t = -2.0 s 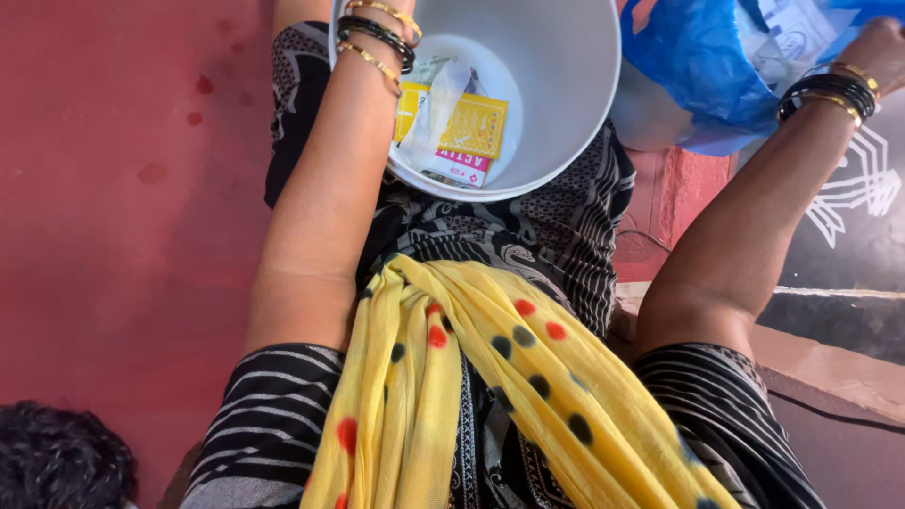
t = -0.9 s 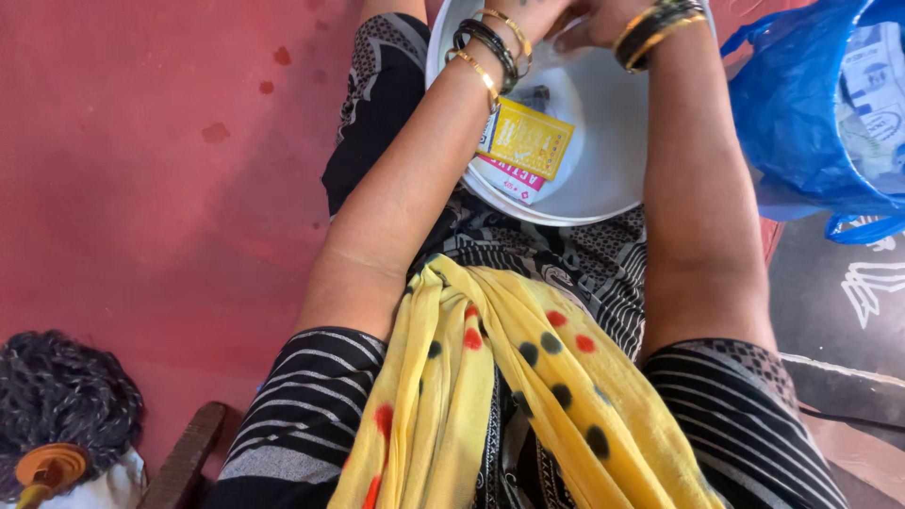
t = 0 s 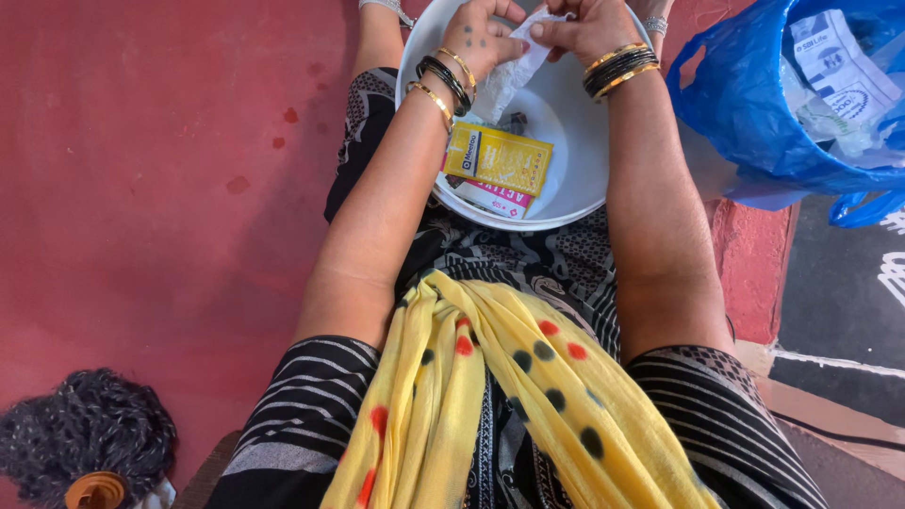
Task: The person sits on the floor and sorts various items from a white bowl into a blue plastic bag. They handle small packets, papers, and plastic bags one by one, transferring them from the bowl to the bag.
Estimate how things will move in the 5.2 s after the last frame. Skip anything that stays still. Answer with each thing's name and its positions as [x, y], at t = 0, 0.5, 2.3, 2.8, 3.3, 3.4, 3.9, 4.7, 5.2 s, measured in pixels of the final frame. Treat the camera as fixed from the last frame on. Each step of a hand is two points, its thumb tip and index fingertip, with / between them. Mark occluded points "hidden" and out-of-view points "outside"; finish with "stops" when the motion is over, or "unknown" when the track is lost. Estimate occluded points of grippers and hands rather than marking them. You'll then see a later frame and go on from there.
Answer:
long white paper strip: [515, 65] [529, 37] [862, 62] stops
clear plastic pouch with green print: hidden hidden [489, 104] [496, 100] [504, 94] [510, 72] [541, 50] [519, 37] [535, 17]
right hand: [537, 30]/[543, 14] outside outside [492, 109]/[494, 106] [514, 39]/[509, 33] [537, 25]/[525, 20] outside [562, 9]/outside [552, 26]/outside

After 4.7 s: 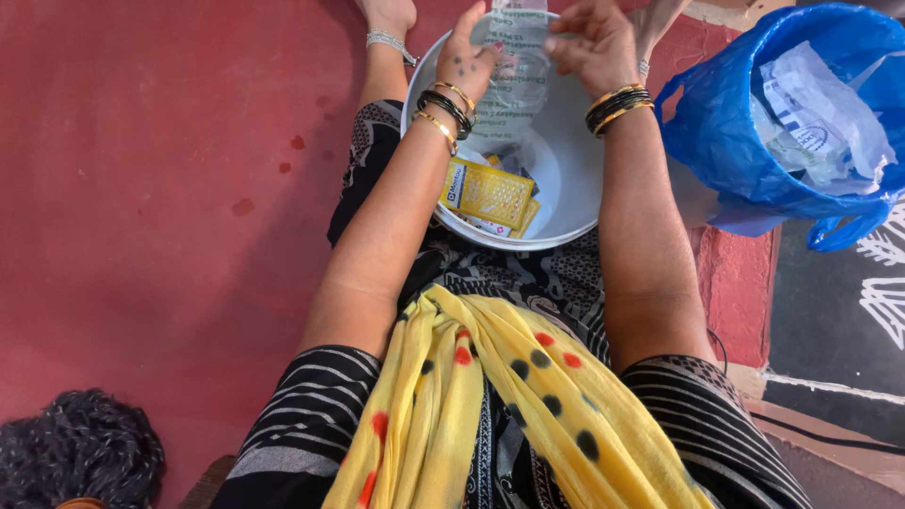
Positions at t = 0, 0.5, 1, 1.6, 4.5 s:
clear plastic pouch with green print: [512, 71] [526, 52] [540, 61] [518, 34] [804, 126]
yellow Meeto packet: [488, 191] [488, 191] [488, 191] [488, 191] [535, 86]
left hand: [497, 50]/[485, 9] [524, 63]/[526, 28] [522, 46]/[515, 40] [515, 49]/[496, 2] [515, 36]/[516, 31]
right hand: [551, 46]/[568, 16] [542, 61]/[547, 35] [550, 46]/[561, 33] [570, 40]/[570, 30] [566, 63]/[559, 47]

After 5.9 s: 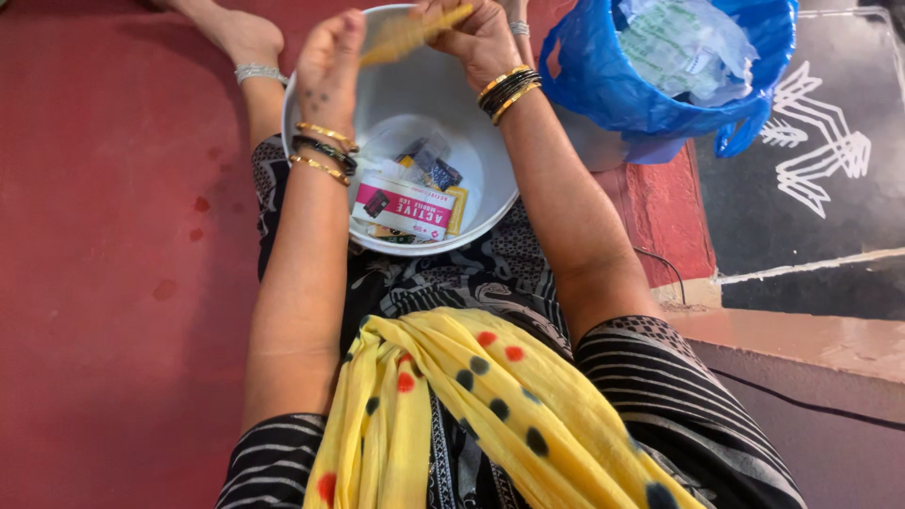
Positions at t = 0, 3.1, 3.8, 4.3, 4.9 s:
yellow Meeto packet: [414, 34] [655, 31] stops
pink and white Active packet: [400, 208] [399, 100] [393, 84] [392, 85] [376, 81]
right hand: [426, 39]/[429, 17] [421, 36]/[424, 25] [419, 52]/[413, 42] [410, 56]/[412, 59] [422, 24]/[417, 44]

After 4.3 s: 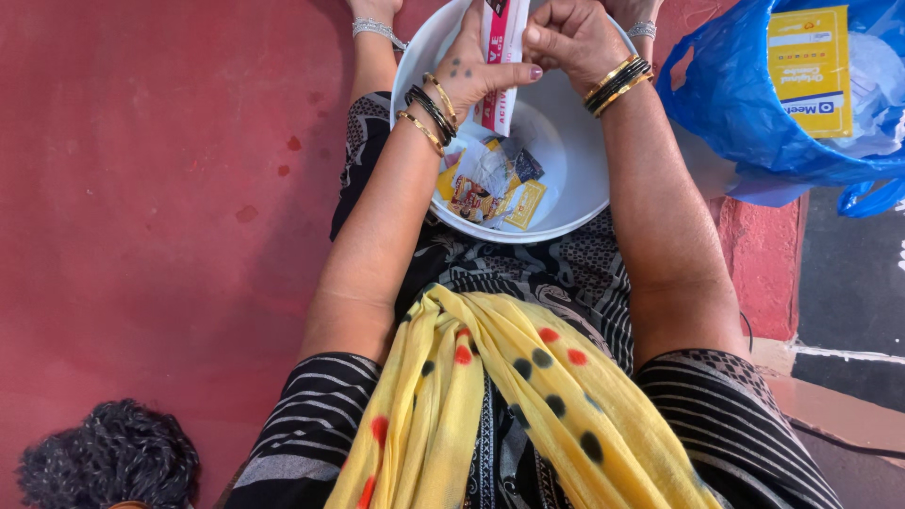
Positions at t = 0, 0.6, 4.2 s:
pink and white Active packet: [502, 62] [489, 54] [816, 76]
left hand: [532, 74]/outside [474, 1]/[507, 21] [478, 31]/[473, 45]
right hand: [531, 36]/[530, 40] [552, 6]/[538, 26] [520, 124]/[515, 115]

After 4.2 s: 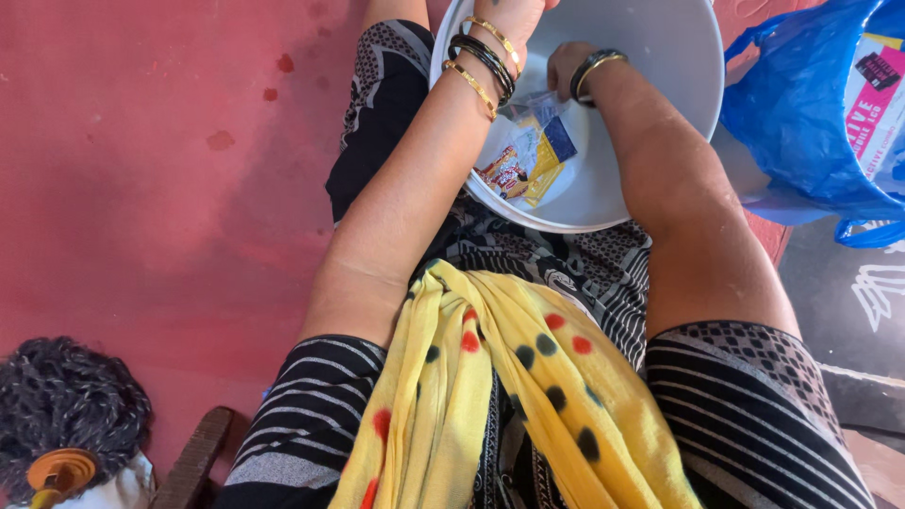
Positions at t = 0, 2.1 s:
small translucent white wrapper: [537, 107] [604, 39]
left hand: outside/[545, 1] [603, 19]/[607, 6]
right hand: [562, 99]/[556, 88] outside

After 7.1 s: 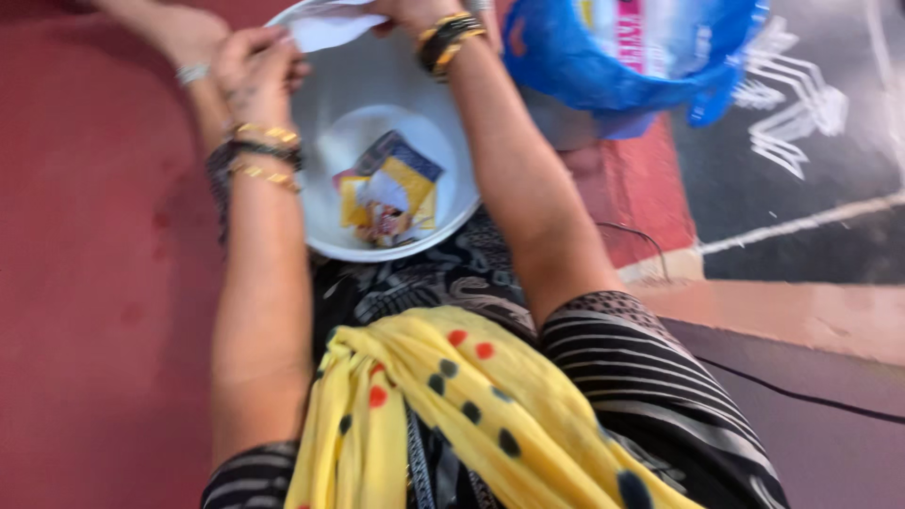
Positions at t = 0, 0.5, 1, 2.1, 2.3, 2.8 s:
small translucent white wrapper: [334, 25] [672, 51] stops
small red printed snack wrapper: [387, 222] [387, 222] [387, 222] [387, 222] [350, 162] [365, 100]
left hand: [284, 37]/[276, 33] [281, 30]/[274, 33] [280, 29]/[277, 36] [303, 20]/[293, 24] [306, 29]/[296, 29] [333, 61]/[329, 59]

